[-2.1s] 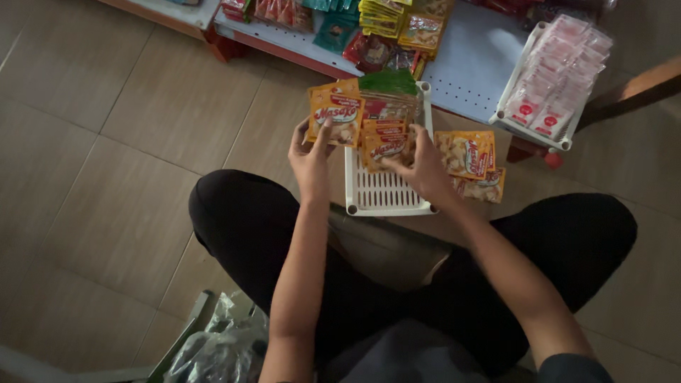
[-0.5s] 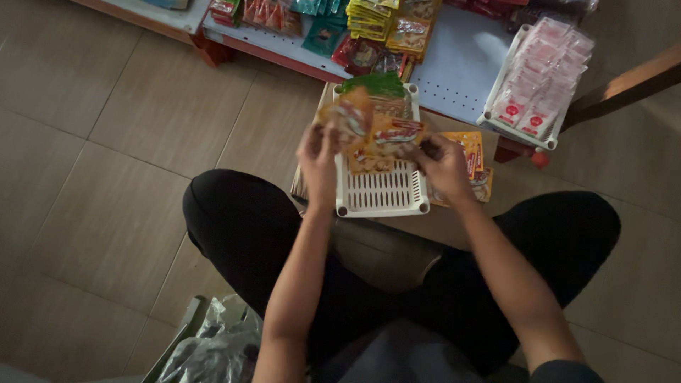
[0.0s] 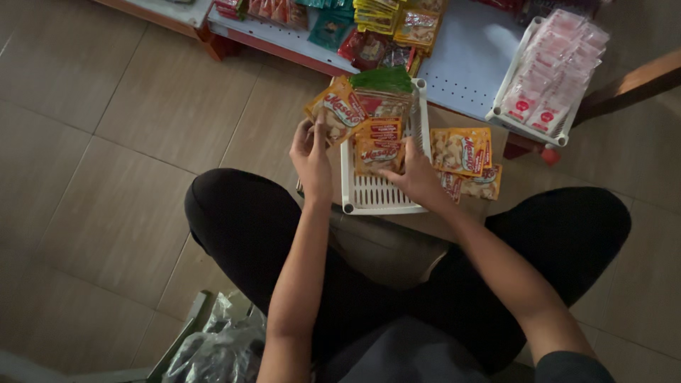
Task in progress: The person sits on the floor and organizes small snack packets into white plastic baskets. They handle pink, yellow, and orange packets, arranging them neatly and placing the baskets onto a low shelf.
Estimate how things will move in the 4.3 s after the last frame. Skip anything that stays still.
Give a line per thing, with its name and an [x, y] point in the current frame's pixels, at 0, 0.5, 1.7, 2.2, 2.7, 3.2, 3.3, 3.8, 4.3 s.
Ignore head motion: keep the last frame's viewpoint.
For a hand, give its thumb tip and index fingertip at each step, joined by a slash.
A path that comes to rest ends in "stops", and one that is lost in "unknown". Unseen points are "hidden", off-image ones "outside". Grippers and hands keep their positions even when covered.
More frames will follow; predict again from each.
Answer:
small bunch of orange Masako packets: [336, 111] [339, 112] [392, 154] [380, 147] [381, 146] [390, 138] stops
stack of orange Masako packets: [461, 150] [461, 150] [461, 150] [461, 150] [461, 150] [461, 150] [461, 150] [467, 145] [447, 153]
left hand: [319, 121]/[325, 120] [323, 122]/[328, 118] [330, 123]/[344, 120] [336, 128]/[351, 129] [348, 130]/[351, 120] [367, 125]/[363, 106] [376, 128]/[375, 109] [383, 129]/[385, 119] [396, 144]/[399, 137]
right hand: [379, 173]/[400, 145] [376, 168]/[401, 137] [404, 158]/[404, 157] [381, 169]/[399, 138] [379, 168]/[402, 128] [432, 134]/[462, 107] [460, 132]/[496, 108] [461, 149]/[473, 135] [449, 148]/[457, 126]

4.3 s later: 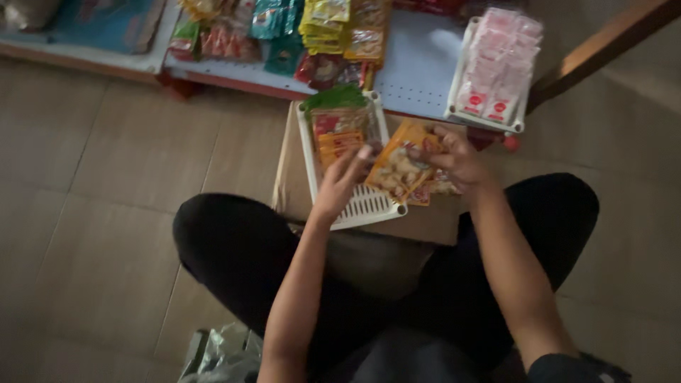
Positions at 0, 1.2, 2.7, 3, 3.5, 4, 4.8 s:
stack of orange Masako packets: [404, 161] [290, 139] [297, 138] [305, 138] [354, 148] [357, 151] [291, 137]
left hand: [364, 156]/[367, 149] [294, 147]/[287, 143] [296, 148]/[291, 144] [304, 147]/[300, 144] [351, 156]/[340, 145] [342, 152]/[340, 142] [287, 146]/[284, 143]
right hand: [416, 151]/[422, 129] [361, 173]/[368, 166] [354, 191]/[368, 143] [358, 174]/[377, 135] [374, 159]/[382, 143] [384, 153]/[386, 147] [362, 179]/[367, 168]

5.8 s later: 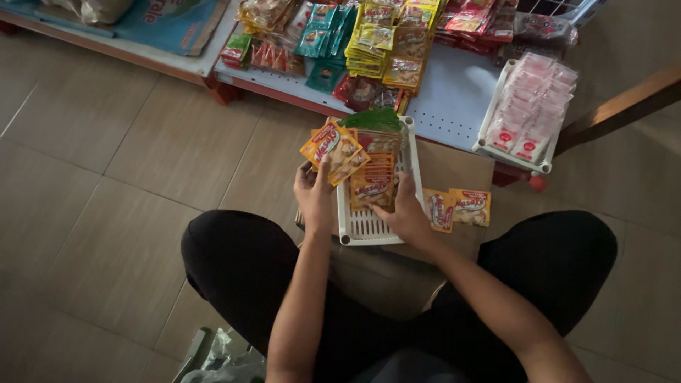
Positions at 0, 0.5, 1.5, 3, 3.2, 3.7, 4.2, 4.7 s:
stack of orange Masako packets: [335, 151] [359, 155] [368, 164] [331, 150] [331, 151] [379, 172] [325, 145] [343, 152]
left hand: [323, 159]/[321, 156] [349, 166]/[340, 156] [363, 168]/[358, 161] [320, 157]/[319, 156] [319, 158]/[319, 156] [373, 172]/[365, 167] [315, 154]/[318, 152] [333, 156]/[337, 157]
right hand: [372, 207]/[397, 170] [410, 174]/[410, 160] [410, 172]/[411, 171] [376, 209]/[394, 170] [376, 209]/[397, 170] [405, 177]/[401, 175] [388, 205]/[396, 197] [382, 208]/[396, 183]

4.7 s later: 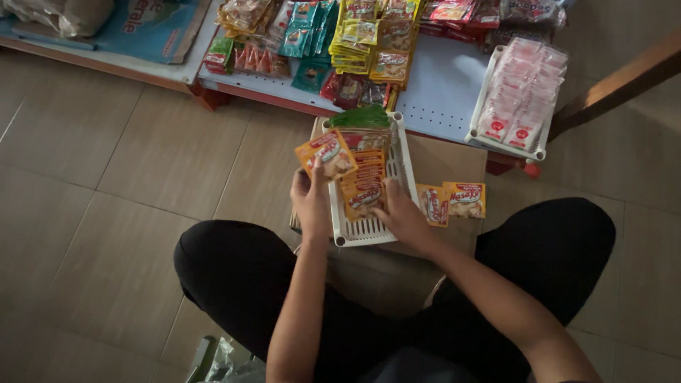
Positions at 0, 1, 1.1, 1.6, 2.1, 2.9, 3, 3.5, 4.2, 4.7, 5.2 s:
stack of orange Masako packets: [327, 156] [350, 159] [361, 165] [367, 193] [364, 195] hidden hidden hidden hidden hidden hidden
orange Masako packet: [465, 200] [465, 200] [465, 200] [465, 200] [465, 200] [447, 198] [439, 199] [467, 179] [414, 191] [402, 176] [394, 181]
orange Masako packet: [432, 204] [432, 204] [432, 204] [432, 204] [432, 204] [432, 204] [432, 204] [458, 174] [346, 164] [355, 177] [363, 185]
left hand: [316, 161]/[322, 162] [339, 165]/[342, 169] [351, 173]/[353, 173] [317, 163]/[329, 158] [330, 166]/[340, 161] [376, 168]/[376, 163] [373, 171]/[373, 168] [373, 171]/[371, 165] [353, 176]/[328, 150] [356, 181]/[355, 175] [374, 187]/[365, 178]
right hand: [372, 209]/[384, 183] [386, 177]/[393, 165] [395, 174]/[392, 164] [377, 206]/[384, 192] [378, 202]/[393, 182] [434, 211]/[450, 174] [438, 201]/[453, 175] [466, 171]/[476, 165] [415, 179]/[417, 164] [416, 177]/[417, 160] [405, 187]/[412, 171]

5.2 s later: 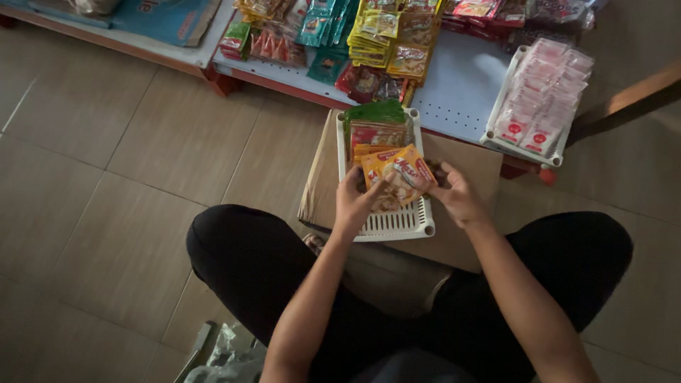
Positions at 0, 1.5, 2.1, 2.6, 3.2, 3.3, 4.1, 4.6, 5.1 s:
orange Masako packet: [408, 174] [382, 196] [376, 195] [376, 192] hidden hidden hidden hidden hidden
orange Masako packet: [381, 176] [347, 154] [343, 155] [344, 158] [381, 178] [391, 184] [381, 199] [383, 194] [386, 211]
left hand: [388, 179]/[379, 170] [324, 157]/[333, 148] [321, 158]/[335, 156] [320, 157]/[335, 155] [357, 172]/[363, 169] [371, 175]/[371, 171] [352, 177]/[358, 164] [355, 181]/[362, 172] [361, 186]/[351, 165]
right hand: [419, 181]/[426, 166] [384, 209]/[400, 181] [372, 211]/[395, 179] [375, 208]/[394, 172] [410, 186]/[407, 176] [405, 188]/[403, 183] [396, 195]/[409, 181] [389, 201]/[406, 180] [398, 199]/[417, 165]

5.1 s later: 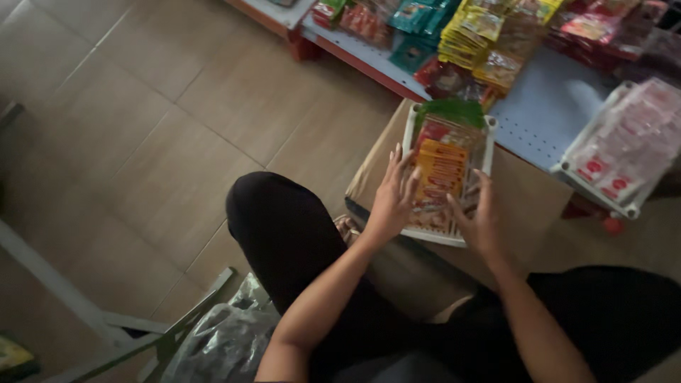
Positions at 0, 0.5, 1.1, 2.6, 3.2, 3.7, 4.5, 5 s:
white plastic basket with green, red and orange packets: [444, 173] [442, 178] [438, 184] [451, 165] [482, 160] [516, 129] [526, 124] [539, 118]
left hand: [417, 177]/[411, 153] [401, 171]/[382, 152] [393, 177]/[393, 174] [407, 161]/[406, 150] [423, 149]/[429, 142] [417, 152]/[423, 146] [424, 150]/[429, 144] [427, 153]/[431, 141]
right hand: [447, 200]/[477, 171] [468, 204]/[497, 183] [469, 205]/[480, 197] [443, 232]/[455, 212] [469, 229]/[460, 209] [487, 191]/[485, 172] [498, 182]/[496, 165] [510, 177]/[509, 156]

